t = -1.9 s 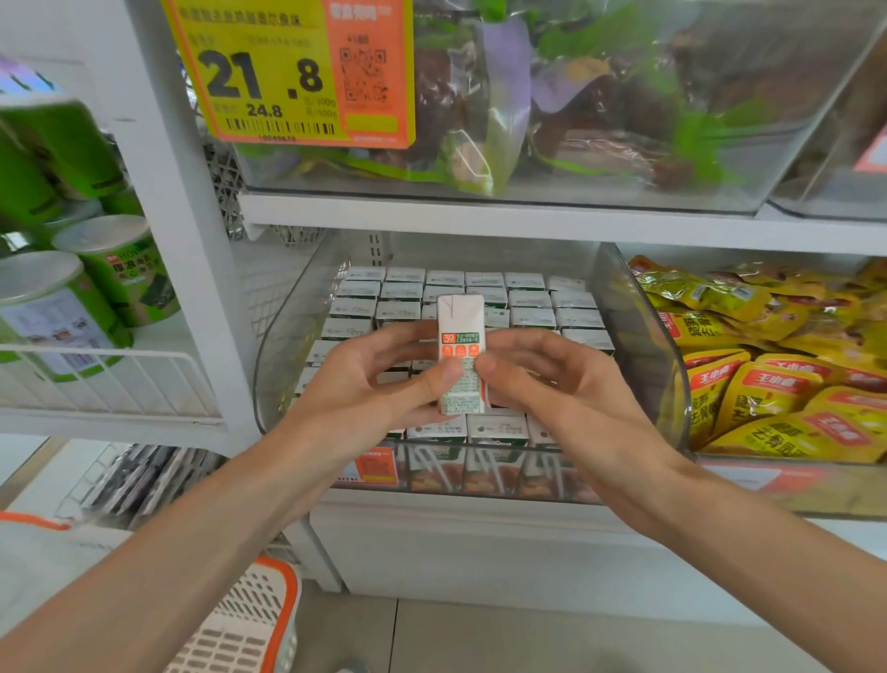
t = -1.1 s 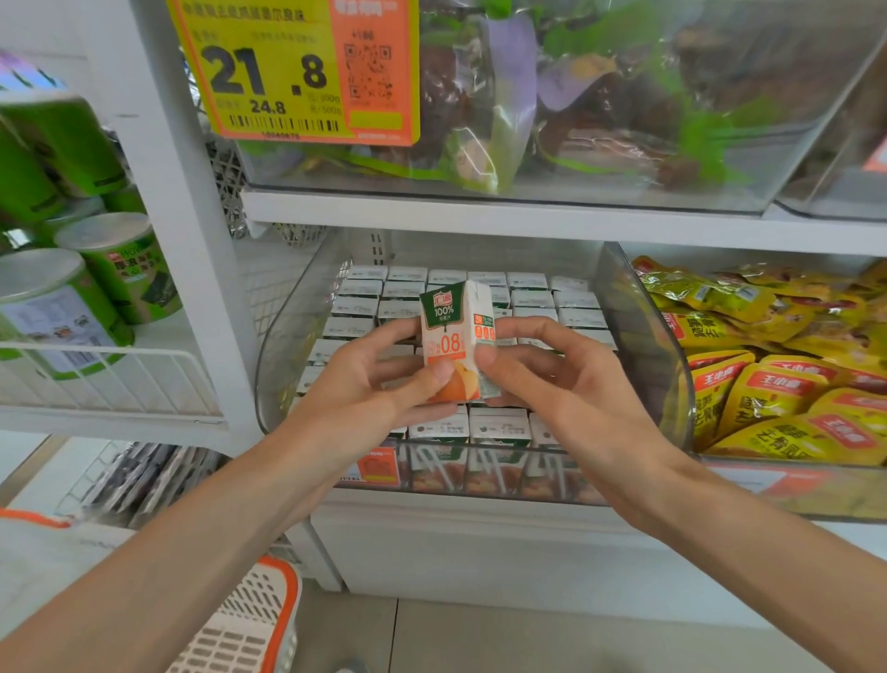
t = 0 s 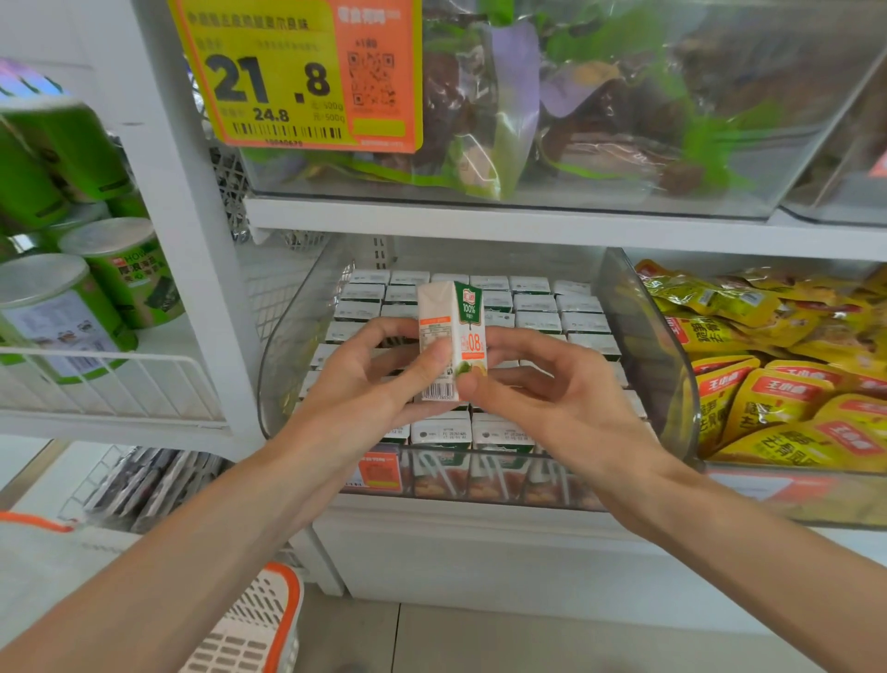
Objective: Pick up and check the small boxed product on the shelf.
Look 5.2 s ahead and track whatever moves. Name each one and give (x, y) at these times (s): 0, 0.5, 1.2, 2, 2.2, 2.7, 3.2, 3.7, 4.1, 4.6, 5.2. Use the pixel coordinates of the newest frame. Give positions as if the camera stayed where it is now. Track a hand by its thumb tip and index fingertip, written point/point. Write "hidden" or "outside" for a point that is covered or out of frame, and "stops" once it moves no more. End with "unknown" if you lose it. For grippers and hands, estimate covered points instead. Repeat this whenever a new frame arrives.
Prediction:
small orange juice carton: (450, 340) (459, 349) (477, 364) (479, 359) (477, 352) (459, 341) (416, 343) (400, 303) (396, 322) hidden hidden
small apple juice carton: (345, 332) (345, 332) (345, 332) (345, 332) (345, 332) (345, 332) (345, 332) (345, 332) (345, 332) (344, 330) (367, 312)
left hand: (448, 348)/(439, 332) (447, 342)/(436, 310) (475, 396)/(453, 337) (435, 335)/(464, 299) (428, 327)/(460, 298) (448, 347)/(448, 292) (404, 386)/(411, 327) (371, 402)/(376, 365) (368, 402)/(377, 367) (367, 403)/(377, 374) (365, 396)/(356, 350)
right hand: (462, 384)/(466, 339) (469, 391)/(471, 347) (483, 394)/(476, 331) (493, 327)/(477, 331) (495, 333)/(467, 355) (481, 335)/(490, 310) (423, 367)/(427, 313) (398, 299)/(405, 260) (395, 338)/(388, 306) (350, 332)/(354, 320) (386, 327)/(388, 294)

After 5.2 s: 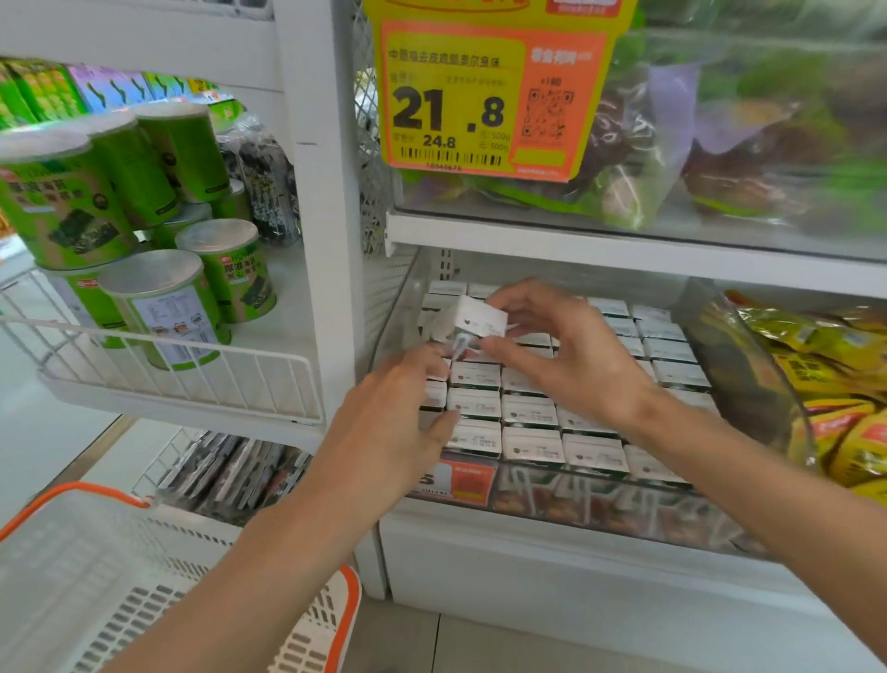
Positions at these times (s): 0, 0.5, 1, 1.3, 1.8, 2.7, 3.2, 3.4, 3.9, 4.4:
small apple juice carton: (467, 326) (556, 383) (576, 396) (578, 386) (582, 389) (580, 384) (576, 387) (577, 384) (575, 384) (574, 403)
left hand: (459, 408)/(451, 362) (546, 394)/(560, 360) (542, 386)/(584, 373) (550, 386)/(584, 358) (574, 384)/(567, 353) (544, 377)/(558, 349) (574, 387)/(558, 350) (569, 382)/(563, 354) (583, 391)/(577, 355) (564, 396)/(565, 361)
right hand: (484, 343)/(486, 310) (596, 400)/(601, 352) (609, 406)/(608, 394) (611, 388)/(592, 388) (596, 401)/(591, 373) (613, 391)/(605, 366) (574, 434)/(580, 386) (576, 420)/(581, 379) (577, 419)/(568, 370) (591, 428)/(582, 380)

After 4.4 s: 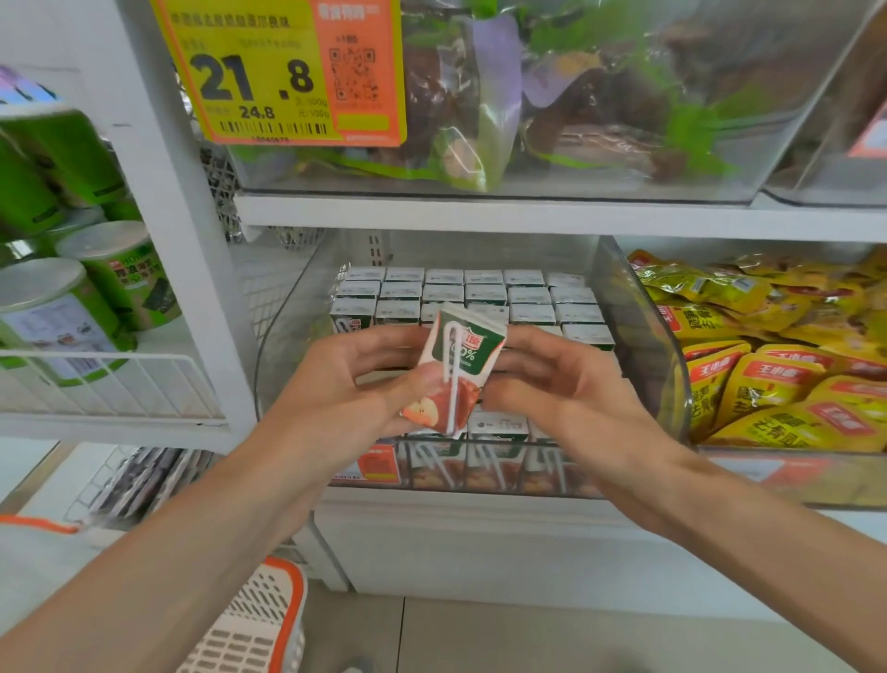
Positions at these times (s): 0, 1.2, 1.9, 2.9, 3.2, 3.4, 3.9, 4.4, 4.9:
small apple juice carton: (456, 370) (482, 363) (491, 359) (406, 345) (361, 296) (347, 297) (344, 321) (347, 327) (347, 327)
left hand: (444, 365)/(441, 330) (468, 366)/(455, 291) (445, 343)/(471, 299) (406, 374)/(388, 323) (369, 405)/(361, 367) (368, 409)/(365, 382) (370, 412)/(372, 391) (398, 437)/(389, 421) (401, 452)/(400, 430)
right hand: (480, 394)/(470, 348) (509, 355)/(512, 288) (506, 341)/(481, 350) (394, 370)/(392, 319) (354, 306)/(362, 262) (333, 298)/(346, 258) (338, 334)/(337, 300) (363, 302)/(360, 288) (353, 313)/(363, 297)

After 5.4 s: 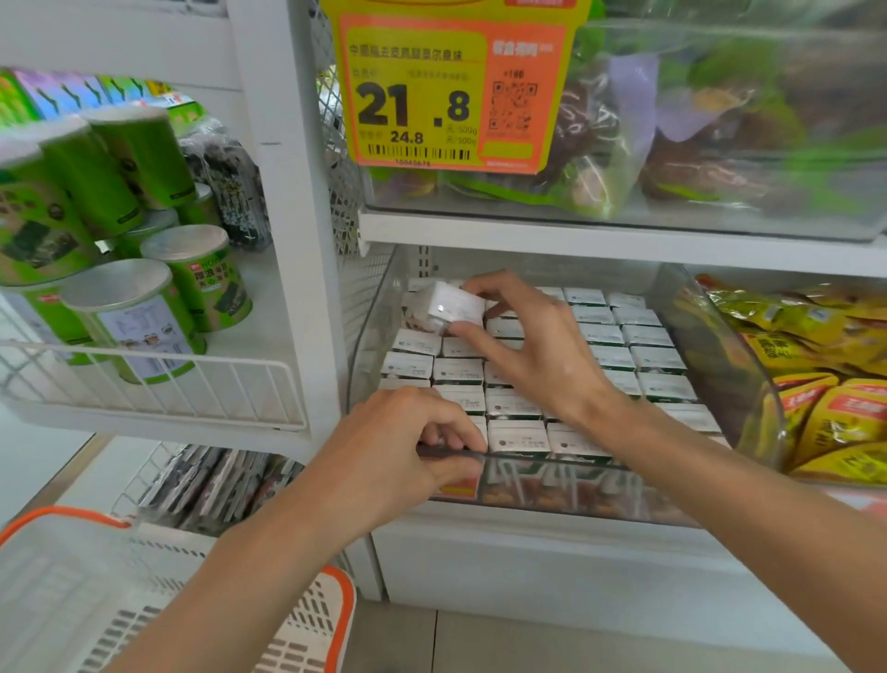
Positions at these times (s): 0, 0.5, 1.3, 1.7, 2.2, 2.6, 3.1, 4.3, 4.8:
small apple juice carton: (446, 307) (570, 374) (562, 367) (553, 354) (563, 360) (559, 361) (553, 364) (569, 360) (564, 370)
left hand: (487, 468)/(488, 448) (543, 411)/(518, 345) (517, 372)/(540, 351) (543, 362)/(531, 346) (538, 377)/(531, 350) (551, 375)/(554, 338) (519, 359)/(527, 331) (556, 359)/(564, 342) (544, 422)/(536, 348)
right hand: (458, 326)/(466, 294) (597, 369)/(585, 341) (592, 378)/(586, 378) (588, 365)/(564, 364) (578, 369)/(561, 354) (581, 371)/(565, 355) (574, 378)/(572, 354) (570, 364)/(552, 340) (560, 418)/(557, 343)

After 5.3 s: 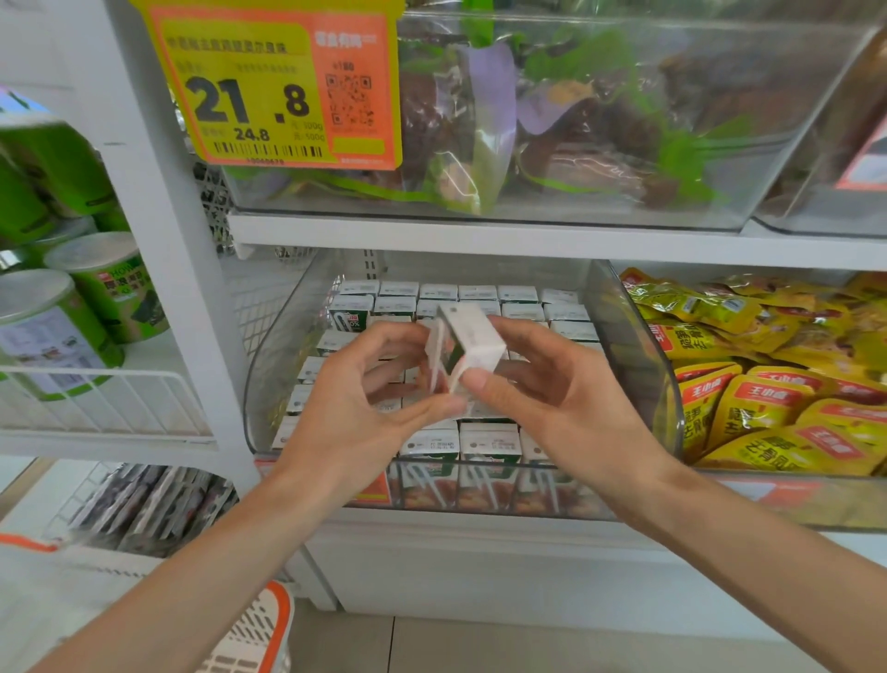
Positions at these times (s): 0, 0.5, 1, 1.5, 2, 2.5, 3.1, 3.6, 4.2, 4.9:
small apple juice carton: (463, 354) (466, 362) (464, 351) (453, 343) (335, 293) (330, 322) (327, 357) stops
clear plastic bin of juice cartons: (462, 401) (462, 401) (462, 401) (462, 401) (462, 401) (462, 401) (458, 398) (460, 401) (451, 425) (452, 450)
left hand: (471, 406)/(445, 341) (489, 413)/(454, 308) (473, 397)/(442, 329) (403, 398)/(403, 373) (364, 413)/(377, 378) (374, 421)/(378, 397) (409, 498)/(405, 460) (436, 472)/(429, 468) (411, 514)/(402, 514) (413, 506)/(414, 487)
right hand: (471, 383)/(472, 329) (501, 346)/(480, 354) (501, 340)/(486, 345) (466, 368)/(471, 317) (354, 298)/(347, 259) (356, 328)/(347, 320) (456, 475)/(477, 466) (496, 472)/(503, 465) (486, 515)/(503, 516) (441, 489)/(462, 488)

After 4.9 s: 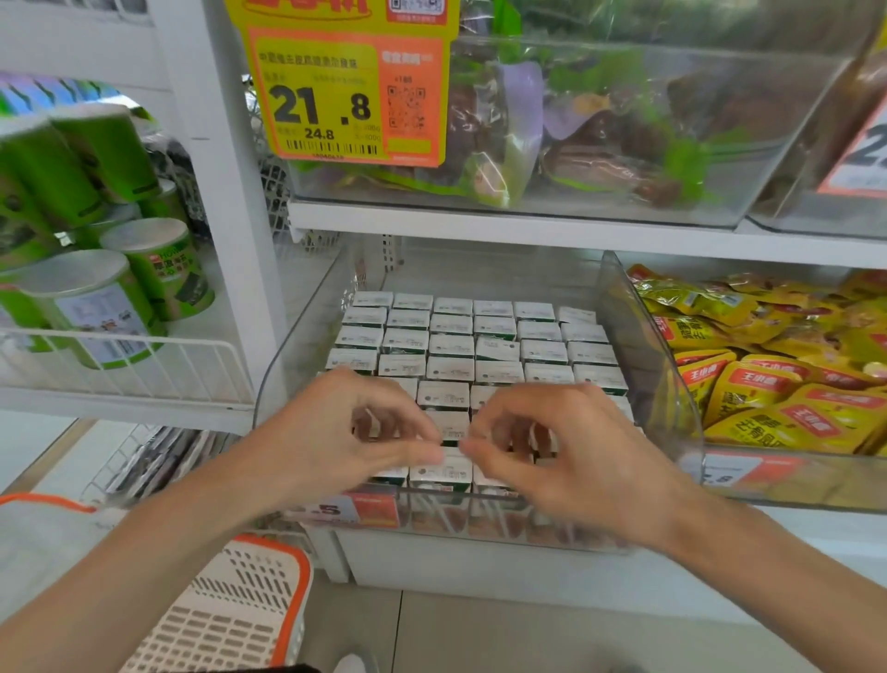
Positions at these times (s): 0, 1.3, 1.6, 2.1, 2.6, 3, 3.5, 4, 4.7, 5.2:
small apple juice carton: (405, 340) (423, 319) (473, 351) (508, 370) (499, 361) (501, 358) (497, 359) (491, 351) (499, 353) (488, 360)
left hand: (443, 459)/(442, 445) (411, 358)/(398, 303) (461, 347)/(475, 325) (466, 363)/(495, 352) (456, 366)/(488, 349) (469, 364)/(489, 341) (472, 352)/(478, 348) (460, 365)/(459, 350) (460, 362)/(469, 339) (479, 370)/(486, 339)
right hand: (467, 446)/(484, 448) (446, 331)/(451, 302) (501, 339)/(504, 301) (526, 381)/(527, 360) (522, 371)/(523, 360) (529, 368)/(520, 365) (500, 375)/(497, 346) (519, 368)/(516, 362) (513, 369)/(509, 356) (491, 385)/(486, 356)

